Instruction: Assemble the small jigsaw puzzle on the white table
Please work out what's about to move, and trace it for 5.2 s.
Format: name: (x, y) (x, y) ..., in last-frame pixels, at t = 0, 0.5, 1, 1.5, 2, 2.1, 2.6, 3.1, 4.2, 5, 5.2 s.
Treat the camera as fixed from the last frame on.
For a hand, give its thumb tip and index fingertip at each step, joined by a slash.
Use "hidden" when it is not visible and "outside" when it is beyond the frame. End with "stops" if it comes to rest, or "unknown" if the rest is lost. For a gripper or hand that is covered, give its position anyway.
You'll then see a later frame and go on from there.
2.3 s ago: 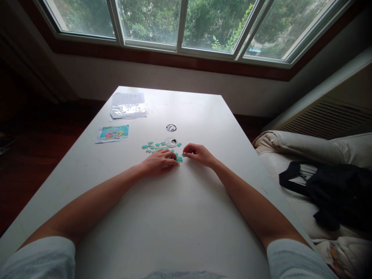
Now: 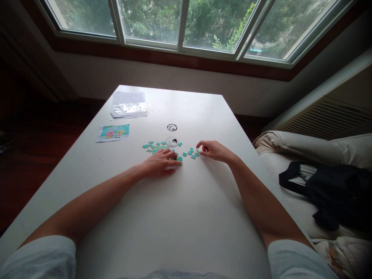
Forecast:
small teal puzzle piece: (197, 151) (197, 151) (197, 151) (197, 151) (197, 151) (197, 151) (196, 150) (179, 153) (188, 153) stops
left hand: (175, 170)/(182, 165) (177, 170)/(184, 164) (164, 143)/(168, 146) (165, 145)/(168, 148) (166, 146)/(169, 149) (167, 146)/(169, 149) (167, 148)/(169, 150) (175, 156)/(175, 157) (155, 159)/(151, 161) (155, 164)/(152, 165) (154, 164)/(151, 165)
right hand: (202, 153)/(198, 150) (201, 151)/(198, 150) (200, 151)/(198, 149) (201, 146)/(199, 147) (199, 148)/(197, 149) (200, 149)/(198, 150) (196, 150)/(197, 150) (180, 155)/(181, 151) (189, 155)/(187, 154) stops

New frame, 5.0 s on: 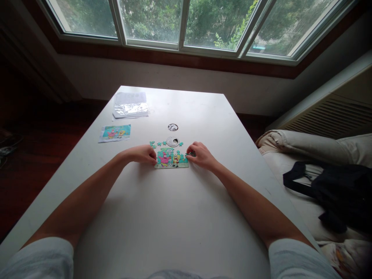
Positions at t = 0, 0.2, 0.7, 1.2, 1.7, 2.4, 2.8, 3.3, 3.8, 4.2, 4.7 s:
small teal puzzle piece: (188, 153) (188, 154) (188, 154) (187, 154) (182, 153) (179, 155) (177, 158) (179, 155) (179, 154) (179, 154) hidden
left hand: (155, 164)/(153, 165) (155, 164)/(152, 165) (153, 163)/(151, 165) (155, 164)/(151, 165) (155, 163)/(149, 163) (157, 161)/(150, 162) (162, 152)/(156, 156) (170, 161)/(175, 160) (173, 163)/(176, 163) (171, 156)/(171, 159) (158, 148)/(156, 151)
right hand: (188, 155)/(188, 155) (188, 156)/(188, 155) (188, 156)/(188, 155) (188, 156)/(187, 155) (182, 157)/(183, 152) (181, 158)/(181, 155) (181, 160)/(176, 161) (185, 155)/(180, 155) (184, 155)/(180, 155) (183, 156)/(179, 156) (182, 157)/(178, 157)

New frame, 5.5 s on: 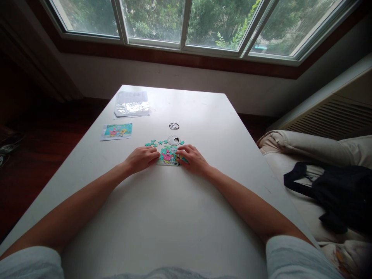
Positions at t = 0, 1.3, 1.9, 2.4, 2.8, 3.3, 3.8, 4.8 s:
left hand: (158, 157)/(157, 160) (157, 160)/(158, 162) (159, 155)/(160, 159) (153, 147)/(157, 146) (158, 150)/(160, 149) (158, 151)/(160, 149) (157, 150)/(158, 148) (155, 146)/(157, 145)
right hand: (179, 160)/(175, 155) (178, 160)/(175, 156) (178, 162)/(176, 159) (176, 165)/(174, 163) stops

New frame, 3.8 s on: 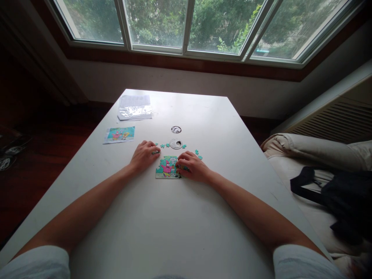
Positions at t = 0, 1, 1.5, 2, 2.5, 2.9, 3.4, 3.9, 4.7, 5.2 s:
small teal puzzle piece: (156, 153) (158, 151) (160, 152) (162, 155) (162, 156) (162, 157) (161, 157) (162, 158) hidden hidden
left hand: (159, 154)/(160, 152) (158, 150)/(159, 149) (160, 152)/(162, 151) (161, 155)/(161, 156) (161, 157)/(162, 157) (161, 157)/(162, 158) (159, 155)/(162, 157) (142, 148)/(150, 149) (153, 153)/(157, 154) (156, 156)/(157, 155)

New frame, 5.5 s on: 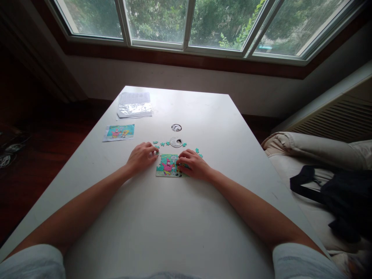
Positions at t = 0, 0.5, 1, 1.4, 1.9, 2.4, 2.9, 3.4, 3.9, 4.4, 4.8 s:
small teal puzzle piece: (156, 153) (158, 154) (159, 154) (158, 155) (159, 155) (160, 155) (172, 161) (180, 154) stops
left hand: (157, 155)/(159, 153) (159, 157)/(160, 154) (159, 157)/(160, 155) (159, 157)/(161, 154) (158, 157)/(160, 154) (159, 156)/(161, 155) (171, 161)/(169, 161) (171, 163)/(173, 161) (173, 168)/(178, 163) stops
right hand: (179, 167)/(178, 166) (178, 167)/(177, 165) (179, 167)/(177, 165) (179, 167)/(177, 165) (179, 167)/(177, 165) (178, 169)/(174, 163) (175, 163)/(176, 164) (182, 155)/(182, 157) (182, 156)/(183, 158) (181, 158)/(179, 155) (181, 158)/(180, 154)

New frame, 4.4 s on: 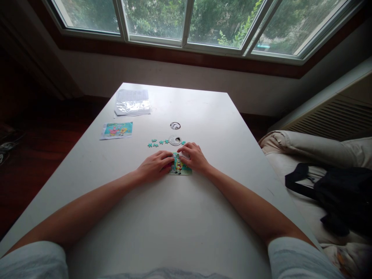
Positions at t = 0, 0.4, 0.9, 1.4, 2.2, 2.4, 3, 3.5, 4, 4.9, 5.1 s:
partly assembled cartoon jigsaw puzzle: (174, 164) (174, 164) (174, 164) (174, 164) (174, 164) (174, 164) (174, 164) (174, 162) (173, 162) (173, 157) (175, 154)
small teal puzzle piece: (183, 143) (183, 143) (183, 143) (183, 143) (183, 144) (185, 146) (178, 147) (176, 146) (179, 146) (184, 145) (184, 144)
left hand: (171, 166)/(177, 161) (171, 166)/(177, 162) (172, 166)/(178, 161) (164, 157)/(169, 153) (165, 145)/(170, 144) (164, 147)/(172, 147) (163, 146)/(167, 146) (166, 152)/(166, 151) (165, 154)/(167, 151) (166, 163)/(173, 151) (168, 162)/(174, 150)
right hand: (180, 157)/(178, 153) (179, 156)/(179, 152) (179, 155)/(179, 154) (187, 151)/(183, 146) (187, 150)/(181, 147) (187, 150)/(183, 150) (180, 150)/(176, 150) (178, 147)/(175, 146) (181, 150)/(178, 149) (183, 149)/(183, 146) (185, 147)/(184, 146)

